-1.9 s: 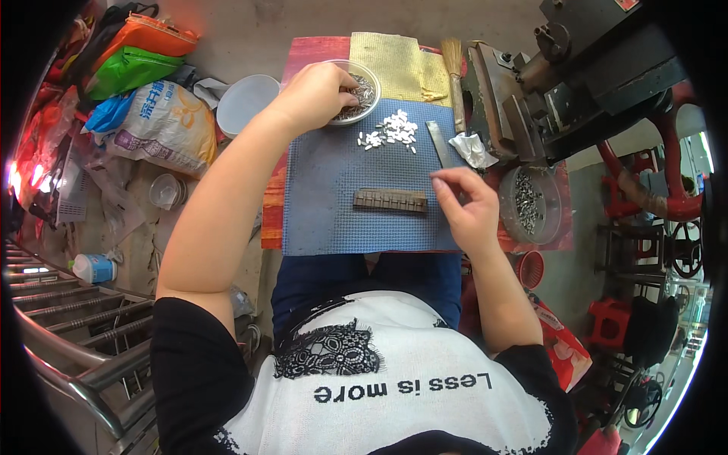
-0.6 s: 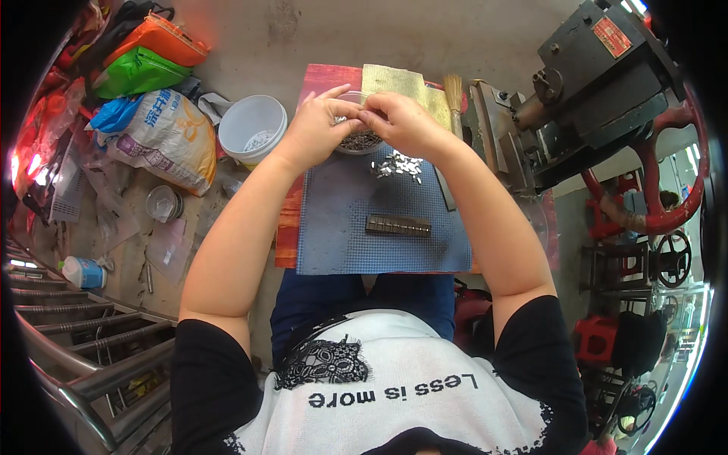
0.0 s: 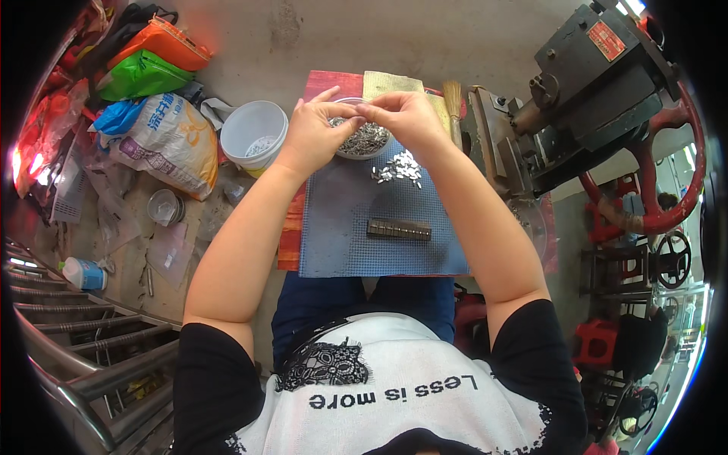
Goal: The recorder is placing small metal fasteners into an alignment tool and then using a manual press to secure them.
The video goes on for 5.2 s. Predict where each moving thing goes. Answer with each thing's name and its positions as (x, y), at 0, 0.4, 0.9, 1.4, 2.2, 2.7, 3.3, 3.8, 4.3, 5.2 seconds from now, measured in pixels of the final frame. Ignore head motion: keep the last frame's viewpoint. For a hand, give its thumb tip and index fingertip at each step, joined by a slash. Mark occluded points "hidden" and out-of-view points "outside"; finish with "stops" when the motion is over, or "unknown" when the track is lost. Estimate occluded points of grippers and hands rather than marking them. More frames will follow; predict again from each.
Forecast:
dark slotted metal alignment block: (399, 231) (399, 231) (399, 231) (399, 231) (376, 225) (376, 224) (388, 226) (398, 229) stops
flat grey metal strip: (442, 187) (442, 187) (442, 187) (442, 187) (442, 187) (442, 187) (442, 187) (442, 187) (428, 200) (401, 226)
bunch of small metal pins: (356, 110) (354, 113) (359, 116) (377, 188) (374, 219) (374, 219) (393, 221) hidden hidden hidden
left hand: (361, 122)/(365, 117) (361, 122)/(355, 119) (362, 128)/(349, 122) (372, 205)/(365, 190) (379, 233)/(365, 221) (377, 232)/(363, 220) (378, 234)/(363, 222) (376, 233)/(362, 222) (376, 233)/(361, 221) (368, 219)/(365, 216)
right hand: (357, 107)/(361, 110) (356, 113)/(361, 114) (358, 114)/(361, 118) (376, 186)/(379, 187) (379, 219)/(384, 213) (383, 220)/(389, 216) (399, 223)/(403, 218) (423, 227)/(424, 222) (396, 154)/(400, 162) (421, 234)/(420, 217)

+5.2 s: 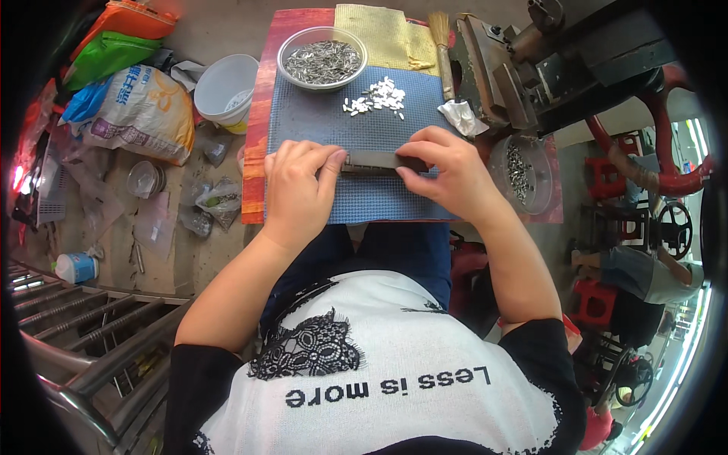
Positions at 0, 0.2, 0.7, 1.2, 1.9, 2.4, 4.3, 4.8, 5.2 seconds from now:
dark slotted metal alignment block: (373, 169) (372, 172) (374, 175) (414, 164) (501, 90) (504, 93) (502, 84) (508, 98) (541, 175)
flat grey metal strip: (374, 159) (371, 161) (372, 165) (407, 155) (512, 81) (514, 84) (511, 82) (520, 98) (544, 167)
left hand: (341, 157)/(338, 155) (342, 158)/(340, 158) (352, 167)/(339, 160) (385, 160)/(378, 135) (517, 132)/(496, 47) (517, 128)/(498, 51) (517, 115)/(487, 25) (522, 137)/(504, 38) (531, 201)/(579, 124)
right hand: (406, 172)/(403, 152) (400, 174)/(397, 155) (394, 179)/(394, 163) (427, 174)/(430, 157) (513, 100)/(523, 100) (518, 99)/(521, 101) (666, 166)/(674, 171) (637, 157)/(643, 167) (554, 157)/(537, 153)

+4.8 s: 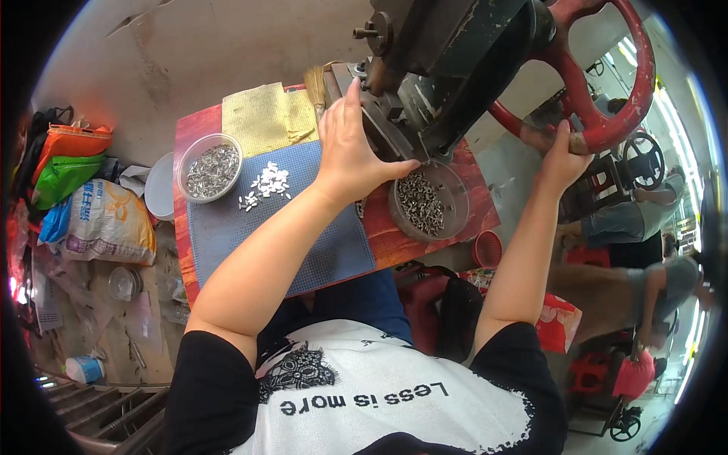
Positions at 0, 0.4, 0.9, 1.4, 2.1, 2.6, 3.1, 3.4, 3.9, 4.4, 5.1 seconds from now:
dark slotted metal alignment block: (384, 134) (450, 195) (445, 186) (291, 242) (260, 259) stops
flat grey metal strip: (390, 131) (442, 188) (322, 200) (287, 193) stops
red press handwheel: (572, 71) (566, 88) stops
left hand: (411, 166)/(355, 78) (440, 226)/(455, 131) (330, 215)/(298, 147) (245, 200)/(240, 188) (267, 197)/(265, 191) (269, 202)/(264, 197) (243, 235)/(241, 232) (250, 250)/(246, 246) (246, 234)/(244, 227) (253, 207)/(247, 204) (260, 250)/(255, 245)
right hand: (558, 121)/(572, 128) (454, 170)/(437, 173) (445, 169)/(432, 177) (307, 245)/(304, 217) (298, 203)/(299, 196) (313, 246)/(312, 240) (290, 191)/(292, 187) (288, 193)/(290, 190) (299, 205)/(302, 200) (304, 242)/(304, 234) (268, 203)/(271, 197)

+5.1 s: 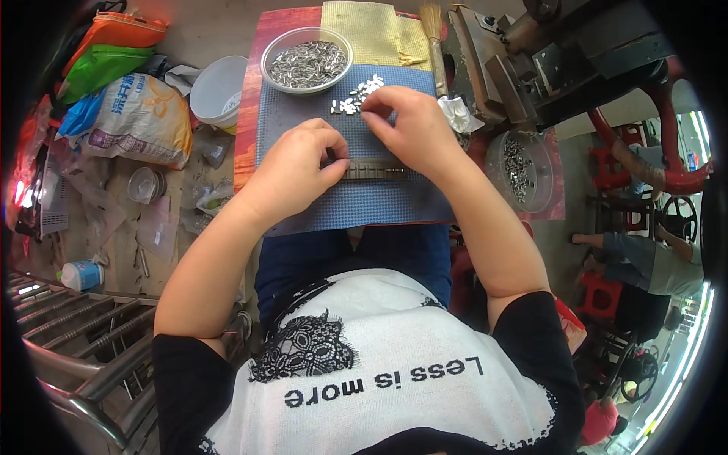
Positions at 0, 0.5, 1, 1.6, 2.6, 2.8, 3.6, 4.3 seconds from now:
left hand: (342, 166)/(337, 158) (342, 163)/(338, 157) (344, 173)/(340, 164) (338, 111)/(336, 104) (344, 167)/(345, 160) (348, 169)/(347, 158) (340, 173)/(339, 162) (323, 147)/(319, 116)
right hand: (367, 117)/(371, 112) (379, 142)/(382, 132) (387, 173)/(388, 164) (356, 106)/(357, 93) (381, 171)/(381, 164) (378, 134)/(378, 127) (360, 172)/(361, 162) (411, 145)/(410, 141)

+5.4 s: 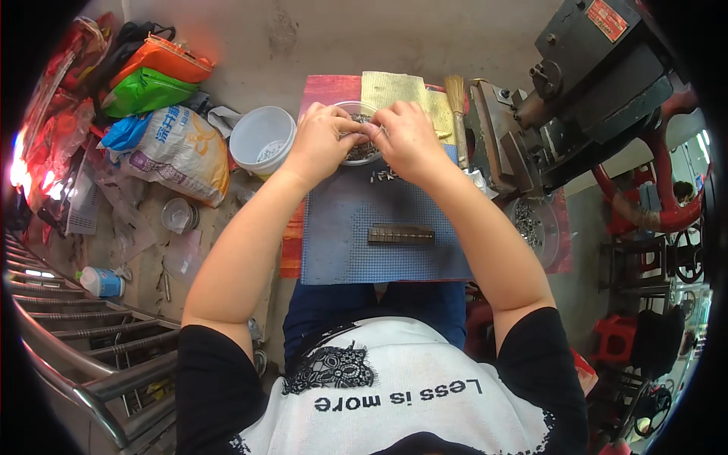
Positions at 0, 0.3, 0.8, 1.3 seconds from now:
bunch of small metal pins: (363, 129) (357, 126) (352, 114) (353, 117)
right hand: (369, 127)/(376, 124) (357, 126)/(365, 126) (352, 115)/(362, 123) (351, 117)/(357, 120)

